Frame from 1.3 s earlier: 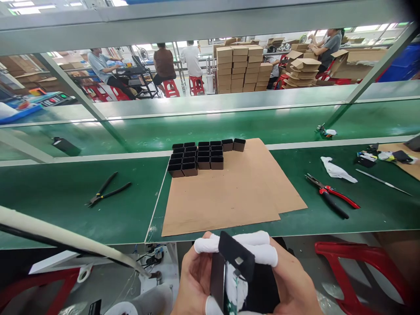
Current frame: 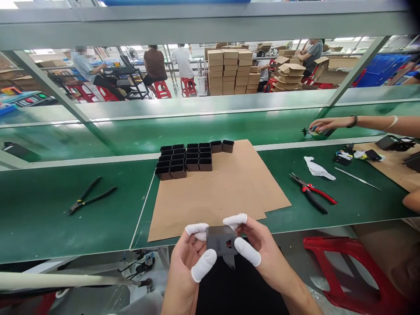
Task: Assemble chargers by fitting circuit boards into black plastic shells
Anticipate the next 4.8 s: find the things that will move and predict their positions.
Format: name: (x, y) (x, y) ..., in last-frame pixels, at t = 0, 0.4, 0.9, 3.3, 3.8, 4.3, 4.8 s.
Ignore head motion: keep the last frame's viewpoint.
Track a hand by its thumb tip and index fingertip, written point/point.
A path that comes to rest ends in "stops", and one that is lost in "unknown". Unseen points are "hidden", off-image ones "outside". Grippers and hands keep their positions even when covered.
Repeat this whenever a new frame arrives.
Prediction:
black charger shell with circuit board and plug cap: (221, 241) (223, 243) (222, 237) hidden hidden hidden (231, 207)

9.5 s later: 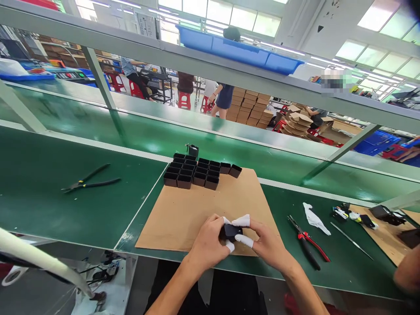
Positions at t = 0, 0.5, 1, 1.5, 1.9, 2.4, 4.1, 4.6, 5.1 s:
black charger shell with circuit board and plug cap: (230, 233) (230, 233) (244, 236) (245, 233) (244, 233) (247, 236) (242, 304) (243, 306) (248, 304)
left hand: (225, 244)/(228, 237) (231, 241)/(233, 223) (232, 253)/(240, 245) (229, 234)/(236, 224) (235, 237)/(240, 231) (232, 240)/(245, 230) unknown
right hand: (238, 236)/(231, 224) (235, 235)/(228, 225) (246, 245)/(244, 234) (250, 243)/(244, 232) (248, 242)/(243, 232) (243, 239)/(247, 228) outside/(262, 286) outside/(255, 284) outside/(259, 276)

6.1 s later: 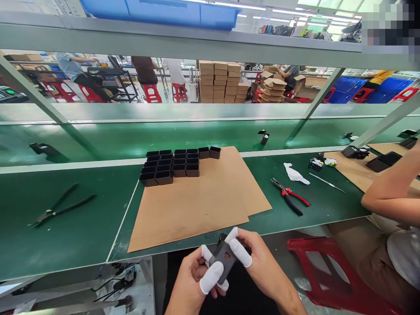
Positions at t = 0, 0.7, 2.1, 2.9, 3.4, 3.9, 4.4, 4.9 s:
black charger shell with circuit board and plug cap: (223, 259) (227, 262) (220, 257) (220, 258) (216, 217) (213, 209) (207, 210) (206, 212)
left hand: (223, 260)/(219, 269) (232, 279)/(227, 268) (219, 271)/(216, 260) (222, 265)/(219, 262) (213, 222)/(207, 210) (213, 222)/(206, 201) (204, 222)/(206, 216) (204, 223)/(201, 220)
right hand: (223, 239)/(227, 255) (222, 248)/(230, 250) (218, 246)/(223, 246) (216, 246)/(223, 248) (231, 218)/(228, 204) (211, 208)/(215, 199) (218, 207)/(207, 202) (220, 209)/(205, 212)

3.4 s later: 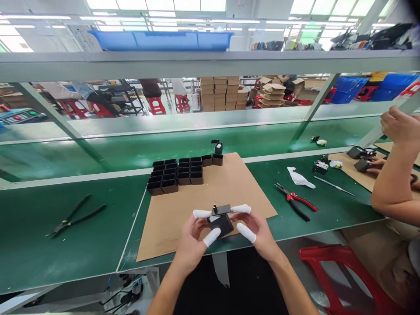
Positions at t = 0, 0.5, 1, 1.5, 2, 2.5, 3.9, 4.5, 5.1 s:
black charger shell with circuit board and plug cap: (221, 223) (218, 216) (212, 217) (211, 219) (214, 219) (219, 220) (237, 216) stops
left hand: (218, 229)/(212, 217) (218, 229)/(210, 208) (210, 229)/(211, 223) (209, 230)/(206, 227) (213, 228)/(211, 226) (220, 237)/(218, 228) (218, 231)/(217, 230) (217, 230)/(218, 224) (218, 229)/(219, 221)
right hand: (236, 225)/(233, 210) (216, 214)/(220, 206) (222, 213)/(212, 209) (225, 215)/(210, 219) (217, 214)/(212, 210) (219, 212)/(235, 207) (244, 222)/(234, 211) (241, 223)/(233, 215) (242, 226)/(235, 215)

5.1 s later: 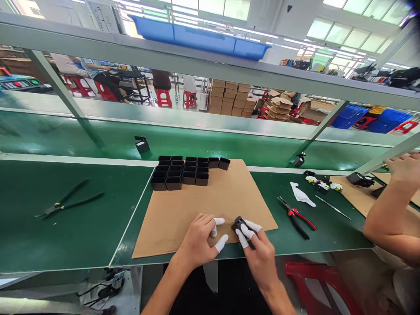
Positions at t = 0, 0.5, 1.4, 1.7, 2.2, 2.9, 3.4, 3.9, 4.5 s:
black charger shell with circuit board and plug cap: (241, 228) (247, 239) (244, 223) (241, 228) (240, 231) (239, 233) (238, 235) (245, 230) (248, 232)
left hand: (221, 238)/(223, 229) (222, 235)/(222, 229) (222, 234)/(222, 226) (222, 234)/(222, 226) (223, 233)/(222, 226) (246, 238)/(241, 230) (246, 242)/(242, 233) (229, 238)/(235, 219) (222, 220)/(224, 213)
right hand: (247, 238)/(242, 226) (257, 238)/(243, 228) (250, 231)/(244, 220) (248, 235)/(241, 224) (245, 235)/(240, 229) (248, 239)/(244, 231) (250, 244)/(241, 235) (252, 238)/(243, 228) (252, 240)/(246, 228)

